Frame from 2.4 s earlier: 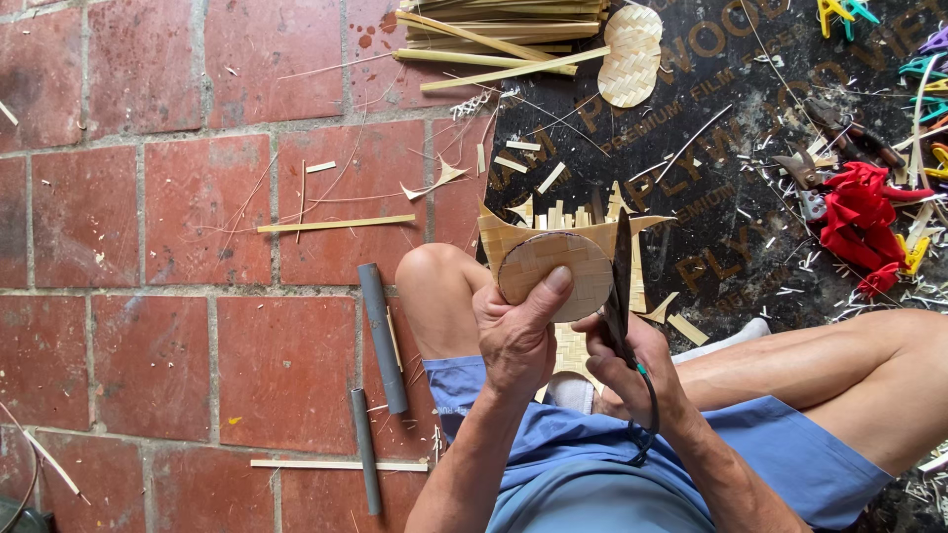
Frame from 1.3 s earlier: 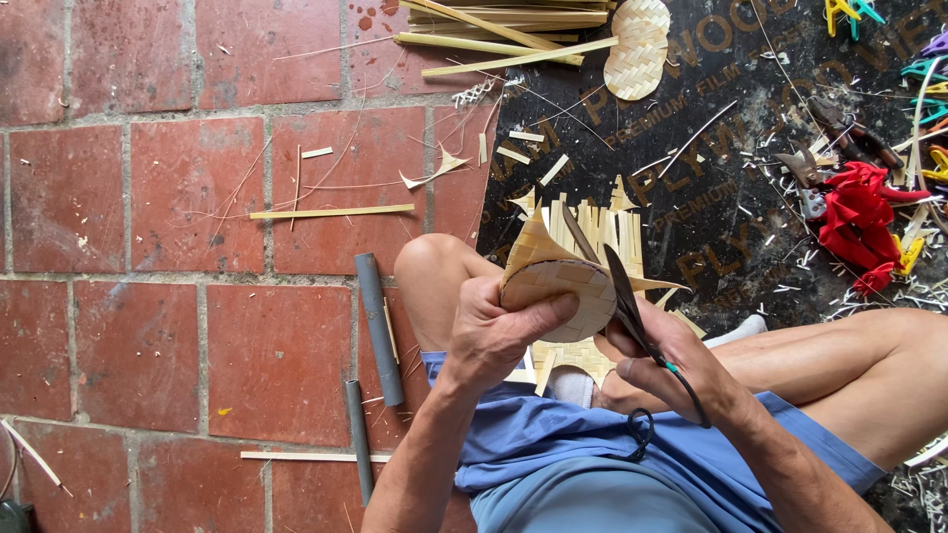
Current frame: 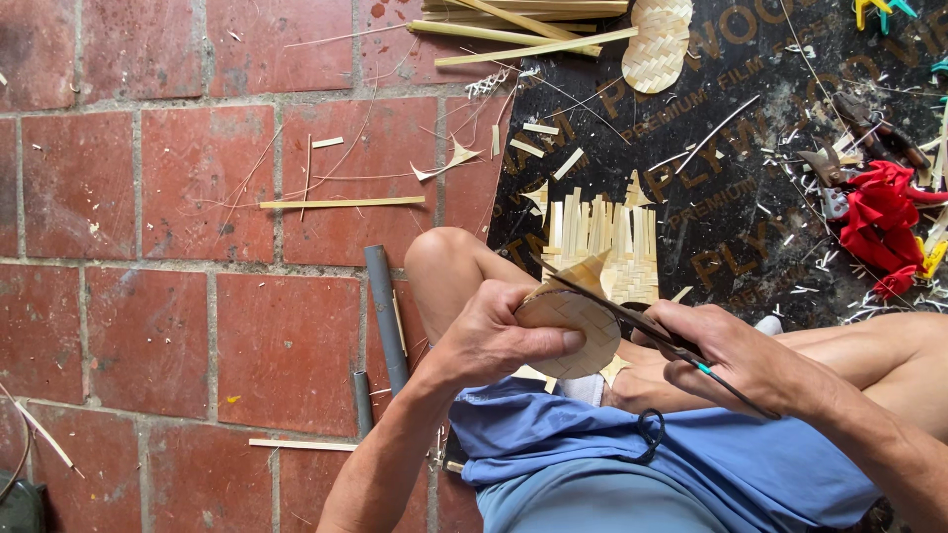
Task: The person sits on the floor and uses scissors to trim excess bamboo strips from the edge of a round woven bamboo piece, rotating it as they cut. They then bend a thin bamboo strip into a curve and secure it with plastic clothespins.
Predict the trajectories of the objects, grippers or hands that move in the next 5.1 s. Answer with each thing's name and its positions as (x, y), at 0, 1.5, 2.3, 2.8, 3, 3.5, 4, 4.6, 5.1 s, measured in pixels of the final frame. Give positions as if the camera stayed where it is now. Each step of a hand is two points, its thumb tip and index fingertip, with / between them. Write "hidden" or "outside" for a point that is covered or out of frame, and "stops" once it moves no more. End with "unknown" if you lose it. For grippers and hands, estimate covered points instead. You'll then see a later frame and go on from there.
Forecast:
large metal scissors: (652, 330) (648, 327) (671, 346) (696, 385) (704, 388) (699, 381) (699, 368) (694, 294) (687, 252)
dark-rimmed woven template disc: (570, 330) (572, 330) (583, 359) (601, 407) (607, 415) (604, 417) (603, 407) (596, 344) (627, 285)
left hand: (573, 341)/(589, 318) (574, 347)/(589, 311) (581, 375)/(605, 335) (583, 415)/(574, 396) (589, 420)/(575, 402) (587, 429)/(597, 401) (594, 424)/(596, 396) (604, 348)/(616, 323) (605, 256)/(629, 248)
right hand: (658, 370)/(636, 333) (658, 371)/(635, 338) (695, 389)/(700, 345) (754, 405)/(753, 371) (759, 402)/(760, 375) (770, 399)/(770, 376) (761, 369)/(754, 346) (642, 345)/(645, 309) (652, 290)/(653, 271)

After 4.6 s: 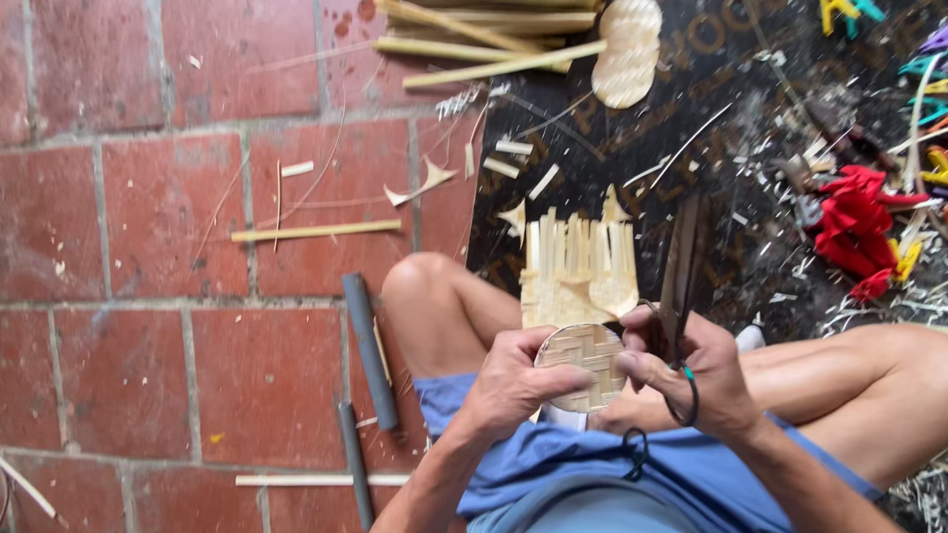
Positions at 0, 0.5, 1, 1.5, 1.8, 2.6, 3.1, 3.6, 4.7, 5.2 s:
large metal scissors: (675, 311) (668, 261) (720, 242) (774, 246) (733, 226) (736, 233) (486, 319) (478, 354) (532, 329) (648, 331)
dark-rimmed woven template disc: (581, 367) (610, 299) (628, 271) (684, 248) (657, 241) (668, 250) (465, 379) (476, 397) (489, 398) (529, 340)
round woven bamboo piece: hidden hidden (593, 272) (603, 97) stops
fringed woven bamboo mat: (578, 284) (578, 284) (578, 284) (578, 284) (583, 294) (154, 295) (425, 352) (445, 349) (455, 341) (558, 268)
left hand: (587, 375)/(599, 347) (585, 275)/(610, 261) (604, 239)/(614, 236) (543, 91)/(520, 90) (529, 253)/(521, 249) (135, 296)/(122, 280) (399, 345)/(400, 317) (436, 396)/(463, 388) (447, 399)/(472, 376) (518, 358)/(523, 323)
right hand: (627, 364)/(628, 327) (636, 302)/(635, 281) (661, 272)/(659, 255) (707, 256)/(713, 246) (681, 243)/(684, 237) (685, 249)/(691, 241) (489, 361)/(494, 343) (487, 388)/(504, 372) (522, 386)/(532, 370) (569, 357)/(585, 350)

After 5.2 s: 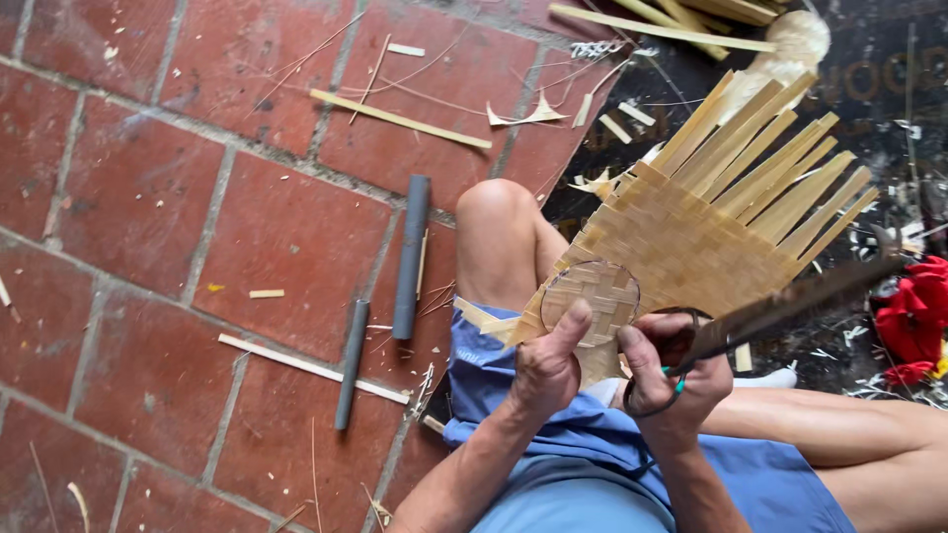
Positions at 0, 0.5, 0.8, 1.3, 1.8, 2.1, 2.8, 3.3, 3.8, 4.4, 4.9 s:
large metal scissors: (726, 332) (779, 350) (765, 344) (708, 356) (666, 356) (684, 354) (676, 356) (673, 369) (671, 378) (663, 384) (670, 387)
dark-rimmed woven template disc: (590, 303) (621, 293) (622, 292) (586, 243) (617, 267) (646, 293) (646, 299) (643, 305) (644, 315) (632, 324) (638, 325)
fringed woven bamboo mat: (689, 230) (750, 230) (752, 228) (759, 168) (795, 208) (804, 229) (811, 249) (817, 270) (810, 291) (796, 326) (795, 333)
left hand: (575, 316)/(586, 286) (616, 296)/(621, 263) (620, 296)/(628, 267) (578, 245)/(596, 228) (615, 264)/(626, 239) (645, 297)/(657, 277) (640, 302)/(650, 283) (640, 306)/(653, 289) (643, 317)/(655, 293) (634, 328)/(645, 312) (642, 336)/(646, 314)
right hand: (630, 331)/(648, 330) (668, 333)/(684, 336) (669, 327)/(686, 327) (654, 363)/(666, 322) (619, 390)/(639, 339) (629, 387)/(633, 346) (620, 402)/(618, 382) (630, 416)/(631, 386) (632, 433)/(632, 398) (635, 442)/(627, 397) (665, 461)/(615, 429)

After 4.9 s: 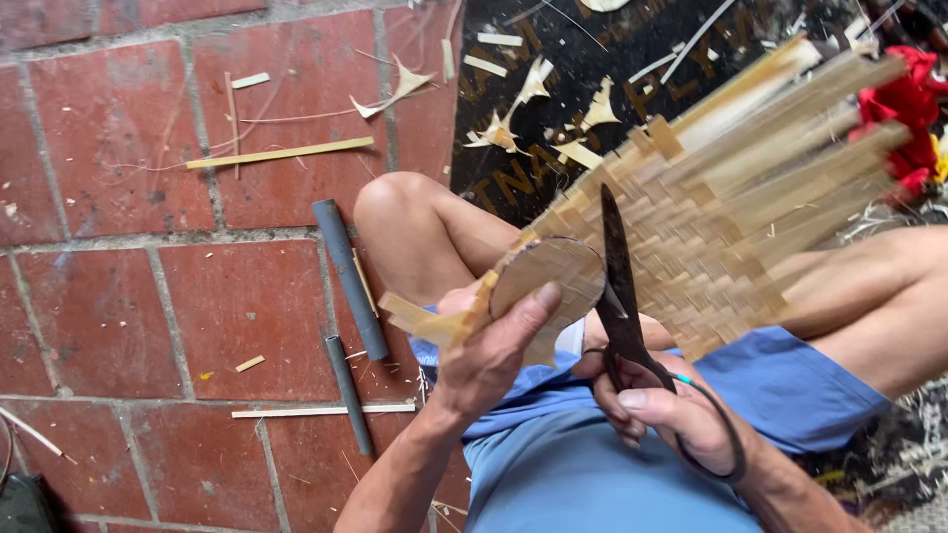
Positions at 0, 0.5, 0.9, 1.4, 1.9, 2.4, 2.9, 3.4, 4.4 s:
large metal scissors: (622, 318) (626, 326) (638, 326) (642, 326) (645, 323) (664, 332) (675, 328) (683, 338) (657, 320)
dark-rimmed woven template disc: (548, 281) (542, 298) (555, 303) (557, 307) (562, 316) (568, 330) (569, 337) (573, 359) (564, 387)
fringed woven bamboo mat: (704, 230) (698, 239) (713, 262) (711, 266) (711, 269) (710, 287) (697, 280) (680, 278) (686, 154)
left hand: (550, 295)/(558, 264) (539, 299)/(560, 271) (553, 308)/(581, 296) (560, 316)/(573, 292) (567, 323)/(579, 297) (570, 344)/(583, 322) (570, 350)/(588, 321) (567, 375)/(573, 354) (543, 395)/(564, 357)
right hand: (631, 398)/(586, 377) (644, 385)/(602, 367) (640, 398)/(617, 365) (651, 402)/(628, 367) (671, 400)/(630, 353) (701, 390)/(661, 340) (704, 389)/(680, 354) (719, 387)/(644, 336) (742, 348)/(729, 313)

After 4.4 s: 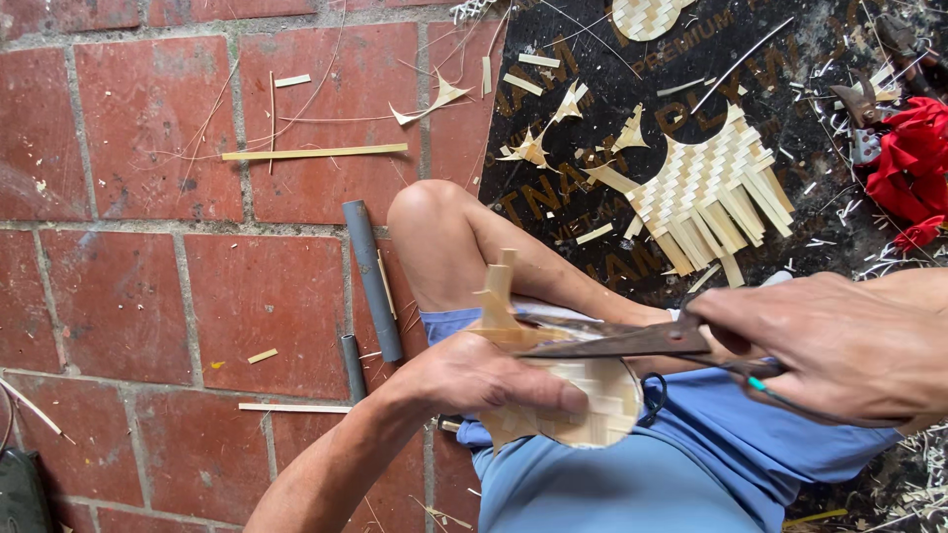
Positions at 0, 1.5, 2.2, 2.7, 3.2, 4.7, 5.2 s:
large metal scissors: (674, 342) (688, 319) (680, 309) (679, 305) (681, 314) (678, 313) (668, 319)
dark-rimmed woven template disc: (590, 400) (529, 231) (624, 277) (622, 277) (621, 277) (616, 304) (608, 315)
woven bamboo piece with pointed corners: (518, 355) (507, 196) (609, 234) (607, 233) (604, 237) (586, 258) (583, 266)
left hand: (570, 405)/(589, 370) (533, 229)/(518, 197) (634, 272)/(639, 254) (636, 279)/(641, 260) (635, 275)/(640, 259) (635, 310)/(642, 289) (628, 323)/(638, 302)
right hand: (758, 375)/(747, 340) (653, 336)/(714, 303) (675, 368)/(629, 297) (671, 363)/(639, 326) (669, 380)/(640, 312) (680, 376)/(645, 322) (673, 374)/(670, 347)

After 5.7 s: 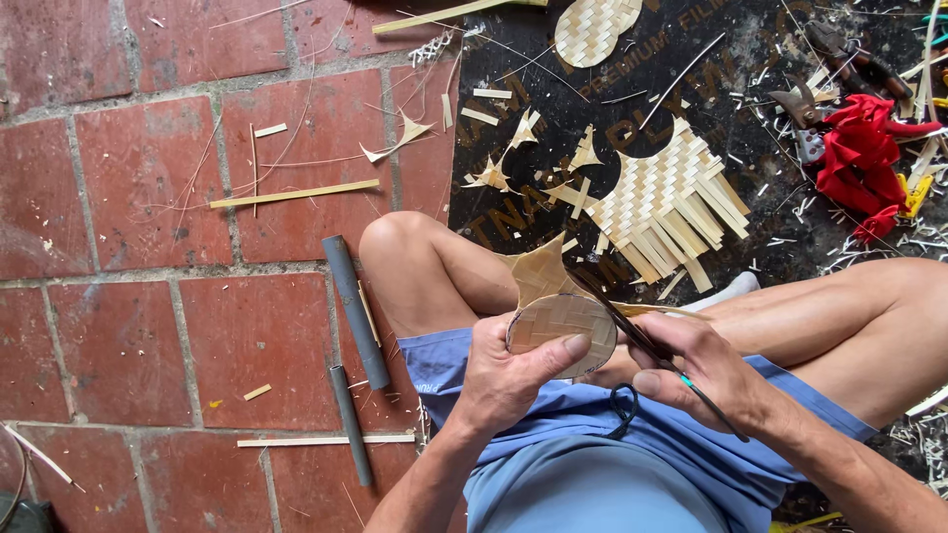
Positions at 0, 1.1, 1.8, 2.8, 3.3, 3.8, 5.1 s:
large metal scissors: (637, 336) (637, 348) (650, 346) (643, 344) (646, 344) (629, 346) (641, 370)
dark-rimmed woven template disc: (561, 336) (559, 346) (561, 344) (569, 358) (557, 359) (551, 375) (560, 397)
woven bamboo piece with pointed corners: (545, 284) (545, 292) (554, 287) (595, 304) (600, 307) (592, 331) (621, 352)
left hand: (578, 347)/(594, 322) (573, 356)/(586, 330) (576, 356)/(592, 328) (578, 377)/(593, 350) (565, 384)/(580, 351) (556, 397)/(578, 351) (534, 406)/(551, 366)
right hand: (637, 386)/(627, 353) (641, 401)/(622, 354) (647, 395)/(643, 354) (650, 401)/(626, 332) (635, 394)/(623, 338) (630, 391)/(622, 323) (666, 397)/(690, 347)

